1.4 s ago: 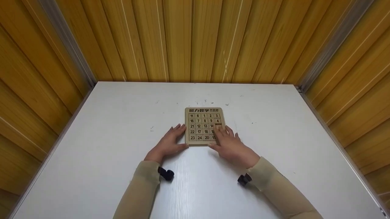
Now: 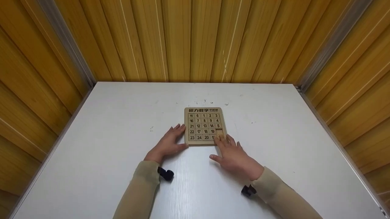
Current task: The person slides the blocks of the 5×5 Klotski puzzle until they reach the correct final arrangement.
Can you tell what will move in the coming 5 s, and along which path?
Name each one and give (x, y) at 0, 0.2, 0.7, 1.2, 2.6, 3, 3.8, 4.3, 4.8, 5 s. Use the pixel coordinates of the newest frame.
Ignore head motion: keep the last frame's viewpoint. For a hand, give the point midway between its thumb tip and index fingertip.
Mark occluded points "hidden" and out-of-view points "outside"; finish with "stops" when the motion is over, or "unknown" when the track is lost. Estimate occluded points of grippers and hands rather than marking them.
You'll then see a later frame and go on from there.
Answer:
right hand: (216, 148) (216, 146) (212, 145) (213, 148) (211, 151) (201, 152) (206, 152) unknown

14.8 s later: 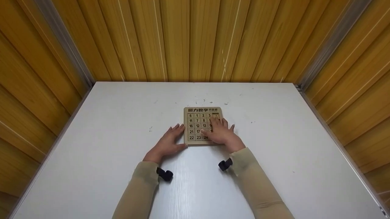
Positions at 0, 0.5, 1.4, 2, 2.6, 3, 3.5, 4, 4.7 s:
right hand: (210, 124) (212, 127) (212, 132) (212, 136) (216, 142) (217, 149) unknown

